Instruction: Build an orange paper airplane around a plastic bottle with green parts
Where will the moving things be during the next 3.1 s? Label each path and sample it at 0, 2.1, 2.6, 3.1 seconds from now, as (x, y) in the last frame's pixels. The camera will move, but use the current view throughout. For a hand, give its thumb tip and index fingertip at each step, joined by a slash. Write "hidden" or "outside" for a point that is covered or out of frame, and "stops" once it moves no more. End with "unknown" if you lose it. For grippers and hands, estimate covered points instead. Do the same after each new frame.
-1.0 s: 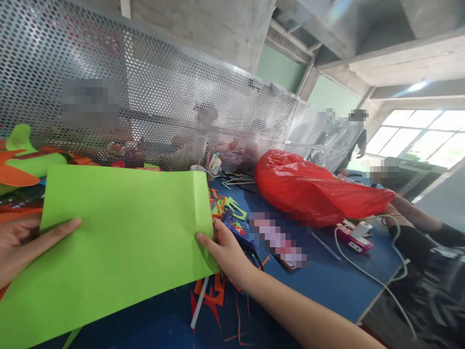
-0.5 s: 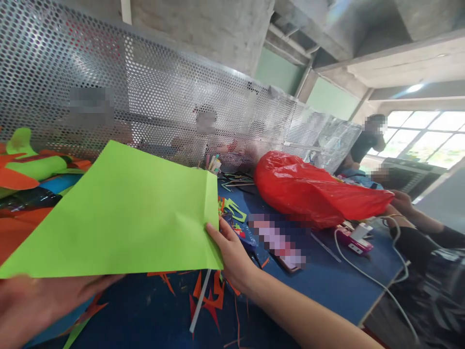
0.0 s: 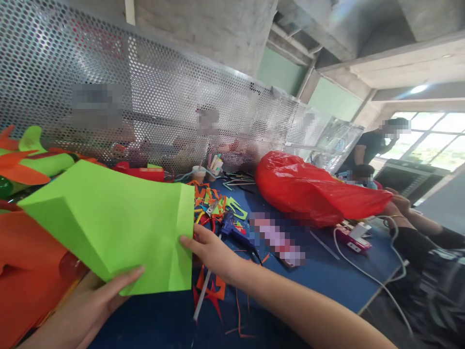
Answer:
large lime green paper sheet: (124, 223) hidden (10, 171) (10, 176)
right hand: (177, 236)/(173, 232) (162, 220)/(161, 249) stops

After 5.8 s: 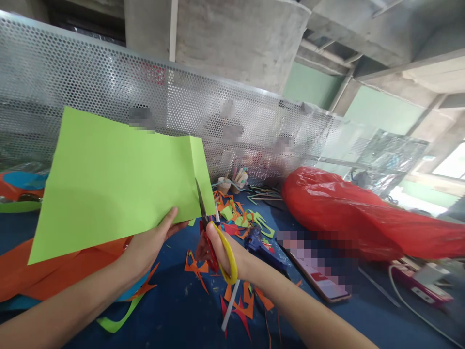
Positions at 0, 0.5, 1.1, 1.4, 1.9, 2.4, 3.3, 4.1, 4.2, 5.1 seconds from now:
large lime green paper sheet: (125, 184) (127, 186) (132, 189) (132, 189) (130, 189) (128, 188) (142, 194) (143, 193) (144, 194) (136, 192)
yellow and red handled scissors: (211, 233) (210, 233) (210, 234) (210, 234) (210, 234) (209, 234) (217, 228) (219, 228) (219, 228) (216, 230)
left hand: (178, 208)/(179, 204) (181, 212)/(181, 208) (182, 212)/(182, 205) (181, 212)/(183, 208) (181, 211)/(183, 207) (181, 212)/(181, 203) (189, 218)/(188, 207) (189, 219)/(185, 205) (189, 218)/(185, 205) (182, 216)/(180, 205)

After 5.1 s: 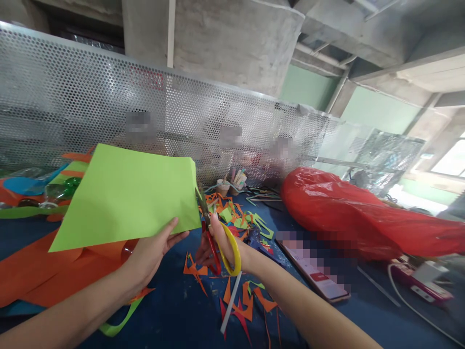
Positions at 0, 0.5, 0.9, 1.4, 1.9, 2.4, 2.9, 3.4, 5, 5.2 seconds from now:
large lime green paper sheet: (134, 196) (145, 191) (154, 195) (155, 197) (154, 196) (139, 185) (141, 188) (138, 190) (173, 197) (173, 199)
yellow and red handled scissors: (213, 232) (217, 229) (220, 224) (221, 223) (219, 223) (216, 225) (220, 228) (218, 238) (248, 209) (248, 208)
left hand: (180, 218)/(178, 207) (174, 217)/(179, 208) (182, 224)/(187, 213) (188, 228)/(192, 218) (185, 226)/(186, 211) (176, 217)/(179, 205) (176, 217)/(176, 204) (174, 215)/(176, 202) (185, 228)/(186, 216) (188, 229)/(188, 217)
right hand: (207, 213)/(204, 247) (218, 204)/(202, 247) (218, 205)/(194, 234) (218, 210)/(212, 246) (215, 211)/(208, 249) (199, 227)/(212, 232) (212, 214)/(205, 252) (212, 217)/(215, 262) (226, 205)/(236, 203) (226, 206)/(236, 201)

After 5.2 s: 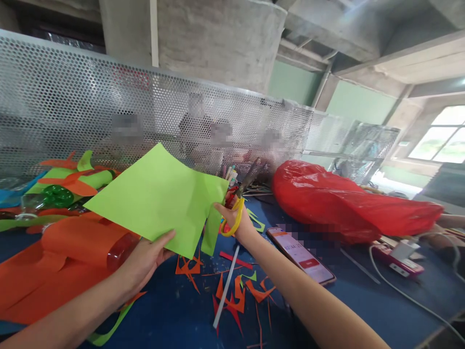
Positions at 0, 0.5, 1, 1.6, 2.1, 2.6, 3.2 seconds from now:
large lime green paper sheet: (160, 200) (158, 198) (140, 181) (124, 175) (130, 183) (142, 197) (138, 201)
yellow and red handled scissors: (236, 204) (237, 205) (223, 216) (202, 234) (204, 230) (209, 224) (211, 225)
left hand: (177, 229)/(177, 217) (178, 231)/(177, 220) (165, 218)/(165, 204) (154, 208)/(156, 197) (159, 213)/(161, 200) (172, 223)/(174, 213) (177, 225)/(171, 211)

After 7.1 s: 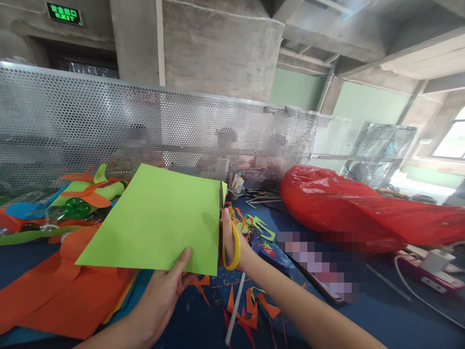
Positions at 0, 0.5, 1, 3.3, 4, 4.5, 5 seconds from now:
yellow and red handled scissors: (226, 226) (226, 224) (226, 221) (181, 228) (180, 235) stops
lime green paper strip: hidden hidden (236, 212) (236, 212) (227, 229) (227, 241) (216, 234)
left hand: (192, 248)/(186, 233) (193, 250)/(188, 235) (186, 243)/(178, 227) (193, 259)/(198, 244) (200, 267)/(199, 252) (200, 273)/(203, 264) (203, 270)/(202, 244)

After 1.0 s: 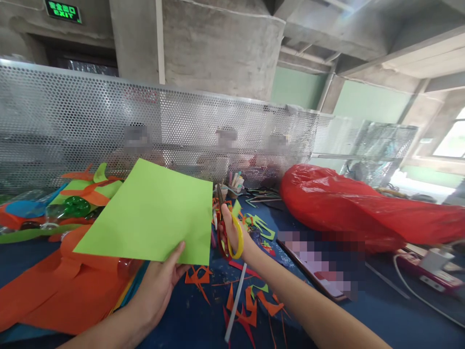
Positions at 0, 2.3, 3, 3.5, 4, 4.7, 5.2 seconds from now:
large lime green paper sheet: (156, 215) (166, 218) stops
yellow and red handled scissors: (226, 220) (181, 227) (180, 233) stops
lime green paper strip: (236, 210) (236, 210) (227, 228) (227, 240) (215, 232) (203, 254) (200, 267)
left hand: (186, 242)/(178, 226) (193, 258)/(198, 242) (200, 265)/(199, 250) (200, 271)/(203, 262) (203, 269)/(202, 243) (197, 250)/(206, 249) (205, 265)/(202, 246)
right hand: (221, 203)/(220, 232) (180, 231)/(181, 226) (231, 243)/(228, 242) (232, 253)/(220, 245) (210, 227)/(220, 232) (204, 235)/(204, 234) (209, 228)/(213, 234)

